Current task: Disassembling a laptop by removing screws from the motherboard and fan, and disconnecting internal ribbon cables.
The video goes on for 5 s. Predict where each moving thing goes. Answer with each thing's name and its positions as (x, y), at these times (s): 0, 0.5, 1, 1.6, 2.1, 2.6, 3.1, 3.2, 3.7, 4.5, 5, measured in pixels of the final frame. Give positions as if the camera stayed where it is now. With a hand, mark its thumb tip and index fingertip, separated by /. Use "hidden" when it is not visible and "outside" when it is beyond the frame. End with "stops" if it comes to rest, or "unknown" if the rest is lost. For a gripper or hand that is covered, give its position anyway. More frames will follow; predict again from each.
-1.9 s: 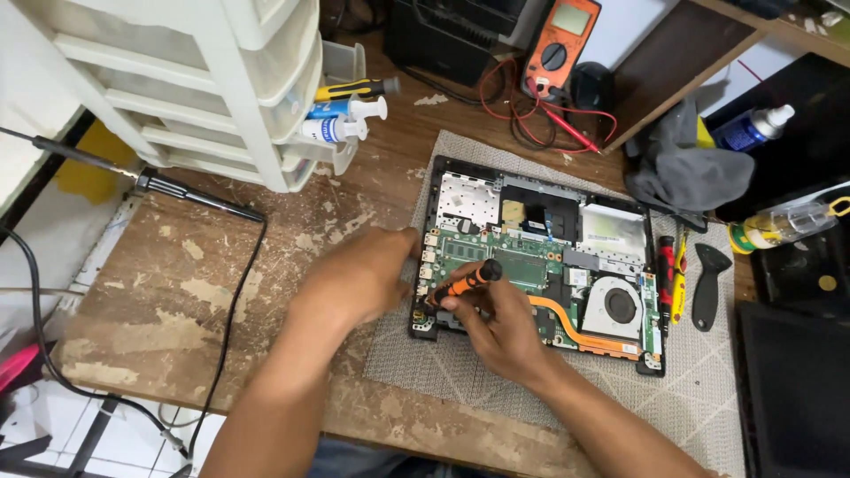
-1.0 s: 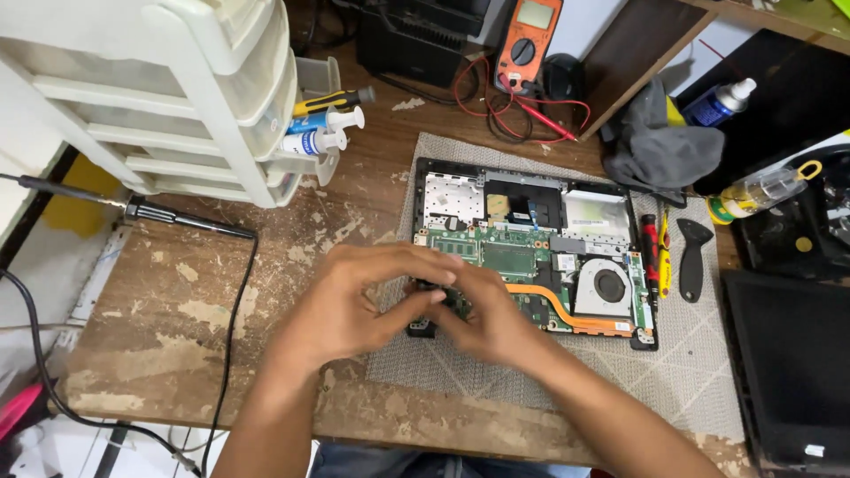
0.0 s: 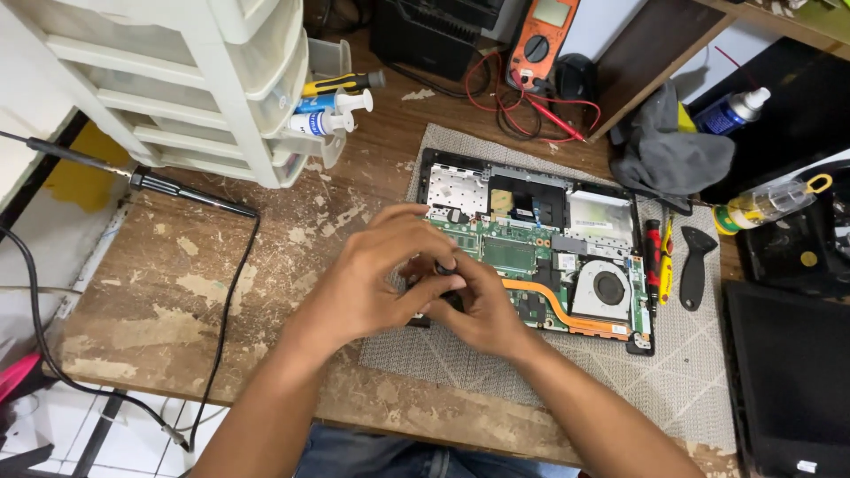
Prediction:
orange and black precision screwdriver: (436, 272) (431, 268) (433, 268) (432, 269) (436, 267) (439, 269) (484, 242) (496, 237) (493, 238) (491, 248) (453, 277)
left hand: (447, 282)/(457, 268) (444, 283)/(450, 265) (442, 281)/(450, 262) (442, 281)/(461, 264) (440, 280)/(459, 265) (445, 282)/(461, 266) (438, 251)/(429, 251) (454, 288)/(431, 274) (439, 286)/(446, 274) (444, 285)/(449, 275) (445, 275)/(456, 241)
right hand: (409, 305)/(414, 277) (418, 290)/(419, 269) (418, 288)/(416, 268) (429, 281)/(413, 279) (424, 285)/(411, 276) (416, 294)/(413, 269) (477, 251)/(470, 247) (489, 244)/(488, 241) (487, 243)/(485, 233) (469, 262)/(473, 248) (426, 297)/(435, 283)

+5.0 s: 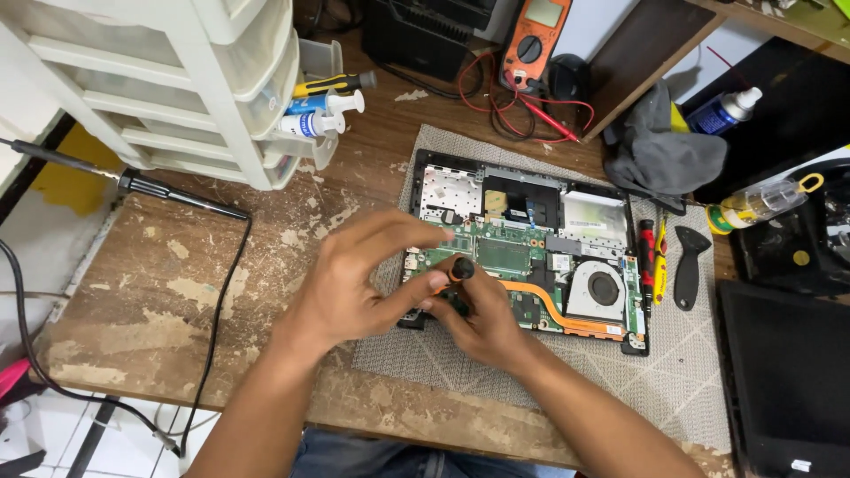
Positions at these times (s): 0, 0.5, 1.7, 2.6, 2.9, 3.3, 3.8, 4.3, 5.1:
orange and black precision screwdriver: (449, 279) (446, 283) (426, 277) (437, 281) stops
left hand: (440, 276)/(451, 242) (447, 283)/(459, 268) (443, 288)/(450, 274) (451, 297)/(458, 280) (436, 288)/(452, 279) (448, 292)/(459, 282) stops
right hand: (422, 299)/(431, 285) (421, 298)/(424, 276) (419, 307)/(411, 301) (414, 312)/(406, 290) (424, 305)/(408, 293) (421, 307)/(412, 300) (412, 317)/(410, 303) (418, 306)/(410, 288) (411, 313)/(409, 299)

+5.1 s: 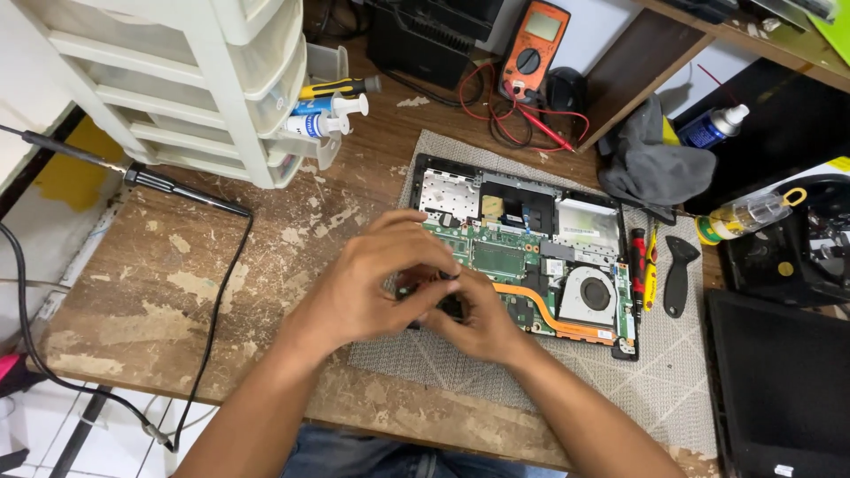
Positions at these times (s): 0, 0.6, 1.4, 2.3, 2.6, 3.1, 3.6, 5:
orange and black precision screwdriver: (430, 279) (435, 265) (490, 233) (485, 238) (481, 238) (484, 238) (499, 225) (512, 180)
left hand: (451, 294)/(453, 279) (456, 290)/(456, 238) (431, 281)/(435, 279) (434, 265)/(452, 254) (442, 273)/(451, 256) (441, 253)/(457, 236) (444, 240)/(462, 231) (433, 146)/(438, 179)
right hand: (408, 311)/(406, 298) (422, 288)/(418, 284) (493, 235)/(490, 232) (485, 245)/(482, 234) (482, 248)/(480, 236) (483, 249)/(480, 231) (501, 236)/(505, 226) (488, 190)/(523, 169)

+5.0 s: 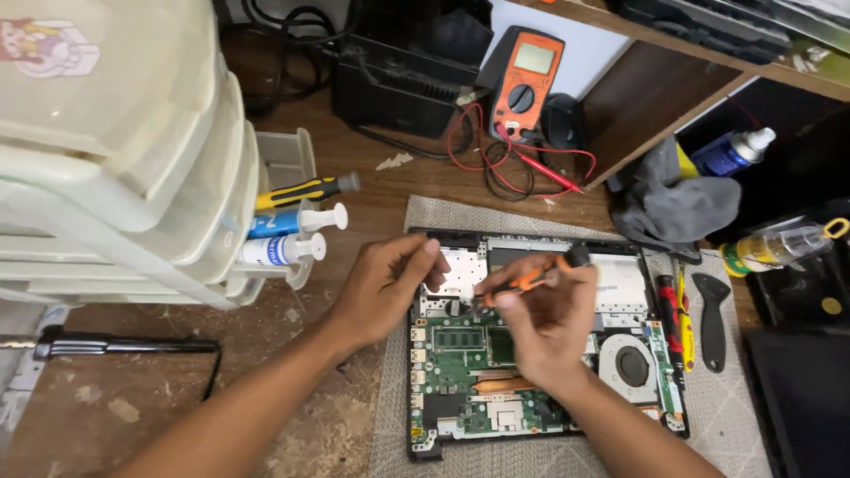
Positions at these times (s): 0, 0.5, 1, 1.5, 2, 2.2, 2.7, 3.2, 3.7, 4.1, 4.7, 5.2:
orange and black precision screwdriver: (534, 278) (541, 278) (528, 279) (518, 286) (516, 288) (509, 291) (511, 297) (506, 293) (517, 287) stops
left hand: (431, 243)/(442, 279) (466, 297)/(470, 300) (457, 315)/(467, 311) (461, 315)/(470, 309) (461, 316)/(471, 310) (460, 316)/(470, 308) (461, 317)/(466, 313) (466, 317)/(468, 314) (470, 317)/(470, 313) (466, 318)/(466, 314) (461, 312)/(463, 309) (460, 309)/(464, 310)
right hand: (505, 290)/(547, 265) (515, 292)/(547, 272) (507, 295)/(533, 277) (496, 305)/(546, 260) (492, 306)/(530, 259) (504, 305)/(522, 258) (496, 316)/(518, 268) (493, 317)/(520, 277) (497, 306)/(535, 267) (501, 305)/(535, 265) (500, 305)/(533, 267) (502, 307)/(534, 261)

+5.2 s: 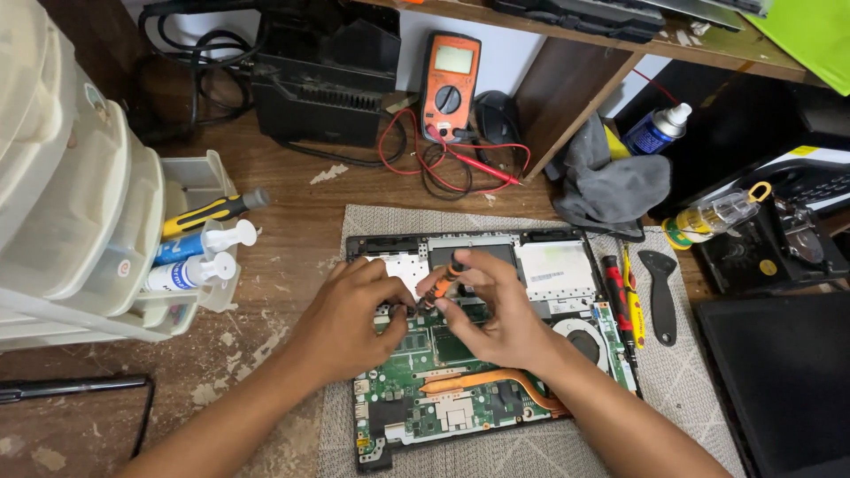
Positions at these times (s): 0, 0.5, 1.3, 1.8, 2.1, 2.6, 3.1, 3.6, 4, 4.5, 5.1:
orange and black precision screwdriver: (445, 281) (445, 288) (451, 280) (452, 280) (448, 288) (446, 283) (452, 280) (469, 256) (468, 261) (473, 259) (551, 248)
left hand: (398, 311)/(403, 311) (404, 315)/(406, 310) (407, 325)/(407, 313) (400, 326)/(407, 313) (400, 325)/(407, 313) (400, 324)/(406, 312) (399, 324)/(403, 311) (407, 313)/(413, 311) (408, 298)/(420, 291) (407, 306)/(420, 271) (426, 350)/(438, 308)
right hand: (433, 304)/(451, 254) (432, 310)/(456, 253) (436, 306)/(464, 245) (438, 302)/(467, 247) (432, 307)/(452, 257) (433, 301)/(452, 247) (443, 301)/(468, 238) (457, 280)/(517, 204) (452, 283)/(509, 211) (451, 285)/(511, 212) (544, 256)/(610, 195)

